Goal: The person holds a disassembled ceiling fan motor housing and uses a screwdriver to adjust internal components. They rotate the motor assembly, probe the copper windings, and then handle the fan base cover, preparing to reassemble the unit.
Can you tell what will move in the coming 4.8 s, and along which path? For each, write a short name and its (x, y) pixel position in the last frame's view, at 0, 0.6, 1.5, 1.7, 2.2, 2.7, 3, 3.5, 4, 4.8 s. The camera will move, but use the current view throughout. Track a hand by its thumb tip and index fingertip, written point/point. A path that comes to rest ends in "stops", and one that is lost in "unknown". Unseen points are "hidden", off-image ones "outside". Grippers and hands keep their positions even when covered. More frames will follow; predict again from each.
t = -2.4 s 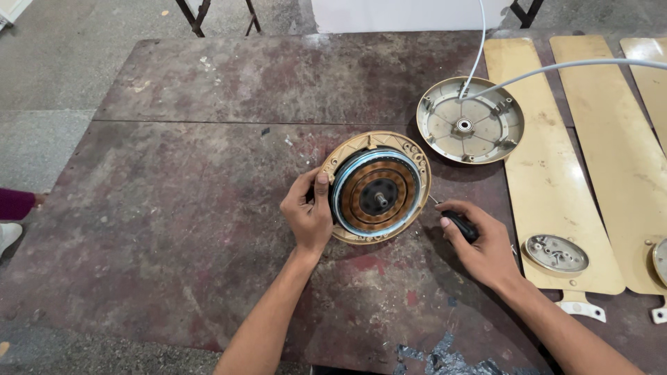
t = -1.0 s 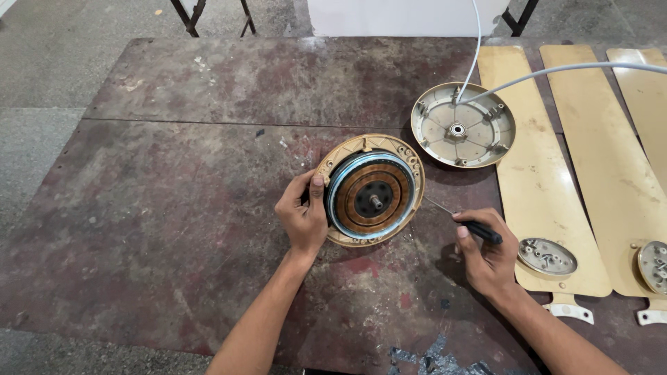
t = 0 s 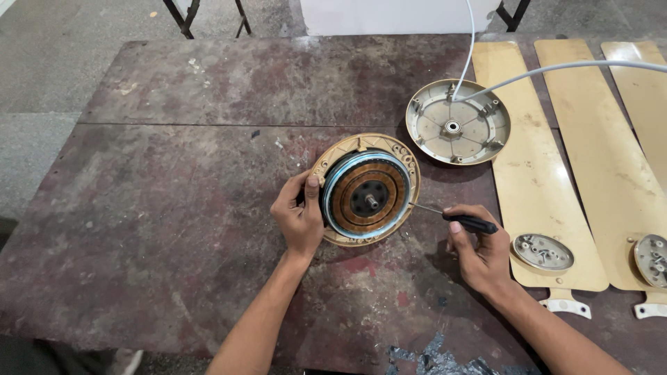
black-handled screwdriver: (456, 218) (457, 219) (456, 224) (455, 225) (461, 223) (464, 223) (463, 223) (458, 224) (457, 225) (451, 237)
right hand: (452, 224)/(448, 212) (454, 226)/(450, 213) (456, 231)/(450, 220) (456, 232)/(449, 220) (460, 230)/(455, 218) (464, 230)/(459, 218) (464, 232)/(459, 218) (459, 231)/(453, 219) (457, 232)/(452, 220) (453, 240)/(450, 229)

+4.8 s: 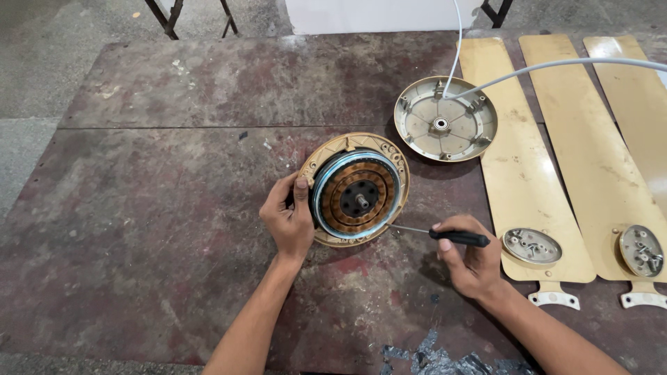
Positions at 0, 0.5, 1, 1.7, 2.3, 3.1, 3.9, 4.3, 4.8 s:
black-handled screwdriver: (441, 234) (432, 240) (405, 248) (384, 238) (393, 239) (398, 242) (406, 226) (435, 247) (446, 215)
right hand: (443, 238)/(439, 226) (432, 247)/(434, 238) (405, 261)/(408, 248) (387, 254)/(381, 240) (387, 248)/(385, 239) (391, 245)/(387, 237) (402, 241)/(400, 232) (441, 251)/(437, 241) (450, 206)/(439, 213)

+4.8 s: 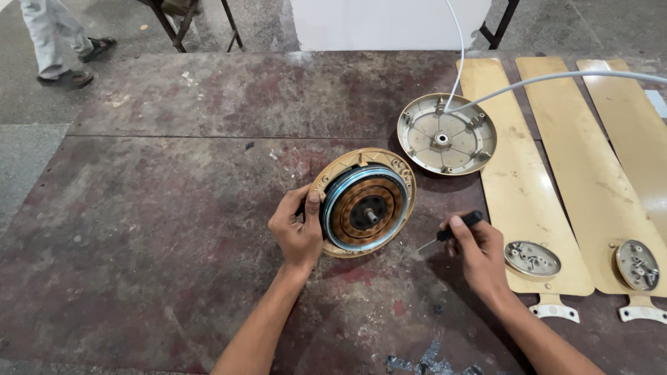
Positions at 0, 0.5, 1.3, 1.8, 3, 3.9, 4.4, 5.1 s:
black-handled screwdriver: (451, 230) (440, 227) (431, 227) (414, 224) stops
right hand: (455, 221)/(444, 228) (437, 218)/(446, 202) (429, 216)/(451, 184) (418, 228)/(420, 209) (414, 232)/(419, 212) (420, 215)/(416, 204) (418, 204)/(413, 203) (418, 206)/(411, 208)

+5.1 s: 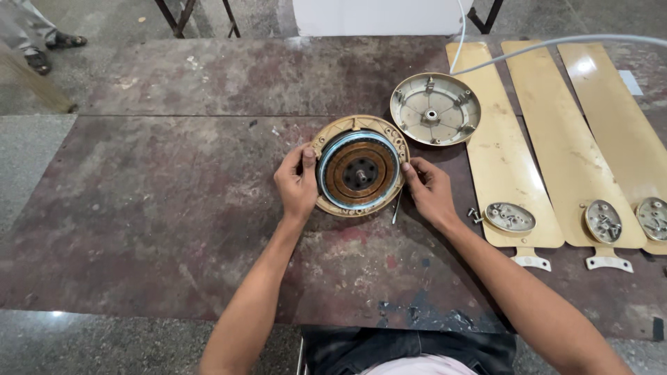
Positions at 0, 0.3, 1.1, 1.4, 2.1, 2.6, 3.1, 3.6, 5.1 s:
fan motor housing with copper windings: (359, 167) (357, 165) (353, 166) (348, 169) (333, 164) stops
round maroon and gold fan cover: (435, 109) (435, 109) (433, 108) (439, 111) (440, 114) (440, 118) (435, 122) (427, 125) (433, 161)
left hand: (309, 149)/(312, 144) (305, 150)/(318, 141) (305, 149)/(316, 154) (303, 145)/(314, 147) (288, 138)/(298, 138) (290, 134)/(301, 141) (289, 134)/(303, 142) (290, 134)/(305, 142) (403, 182)/(389, 155)
right hand: (405, 164)/(399, 167) (404, 164)/(399, 168) (446, 143)/(445, 142) (454, 144)/(471, 142) (452, 147)/(452, 150) (453, 152)/(453, 157) (452, 154)/(451, 155) (452, 155)/(448, 160) (446, 185)/(450, 156)

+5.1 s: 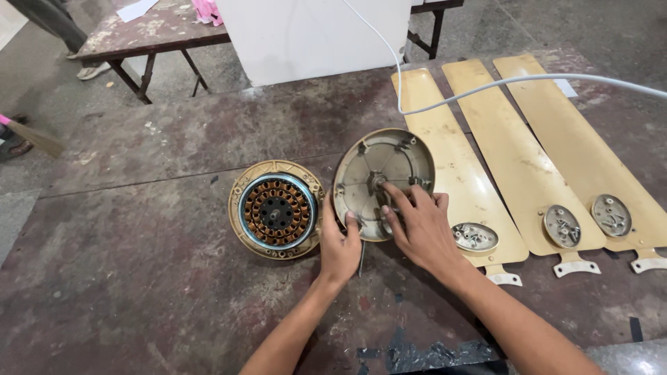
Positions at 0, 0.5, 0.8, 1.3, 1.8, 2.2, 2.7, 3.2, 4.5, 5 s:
black-handled screwdriver: (362, 258) (362, 258) (362, 258) (362, 258) (362, 258) (362, 258) (362, 258) hidden (325, 192) (280, 186)
round maroon and gold fan cover: (384, 184) (417, 188) (418, 204) (437, 184) (424, 191) (430, 191) (424, 193) (403, 206) (320, 223) (325, 230)
left hand: (350, 212)/(332, 188) (384, 237)/(393, 199) (360, 208)/(355, 183) (469, 333)/(440, 247) (390, 263)/(400, 272) (348, 227)/(369, 242) (349, 222)/(348, 206) (358, 250)/(338, 193) (275, 234)/(308, 227) (267, 231)/(322, 218)
right hand: (385, 211)/(383, 182) (432, 193)/(427, 209) (427, 205)/(398, 199) (433, 197)/(416, 192) (434, 203)/(411, 198) (436, 205)/(410, 198) (435, 206)/(412, 201) (409, 217)/(394, 210) (384, 239)/(380, 224) (362, 238)/(336, 219)

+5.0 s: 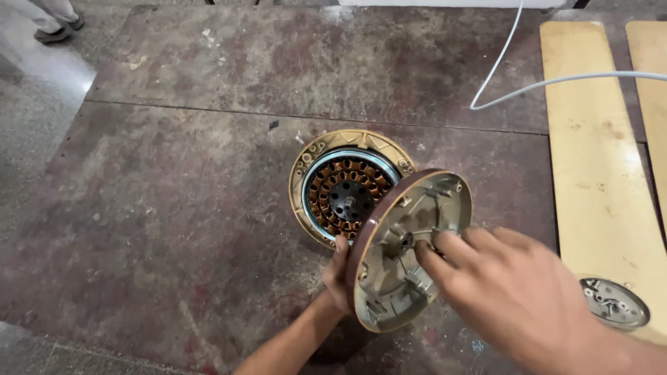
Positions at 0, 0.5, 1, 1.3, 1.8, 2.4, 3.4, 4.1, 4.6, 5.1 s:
black-handled screwdriver: (422, 247) (421, 246) (425, 254) (433, 251) (431, 252) (477, 262) (525, 284) (480, 274) (488, 264) (482, 280)
left hand: (338, 237)/(404, 229) (329, 242)/(392, 222) (331, 243)/(395, 227) unknown
right hand: (464, 280)/(432, 245) (441, 288)/(433, 243) (445, 296)/(438, 255) (459, 280)/(448, 255) (461, 284)/(448, 256) (485, 266)/(456, 251) (513, 288)/(504, 234) (427, 258)/(426, 242) (430, 250)/(436, 242) (427, 259)/(431, 248)

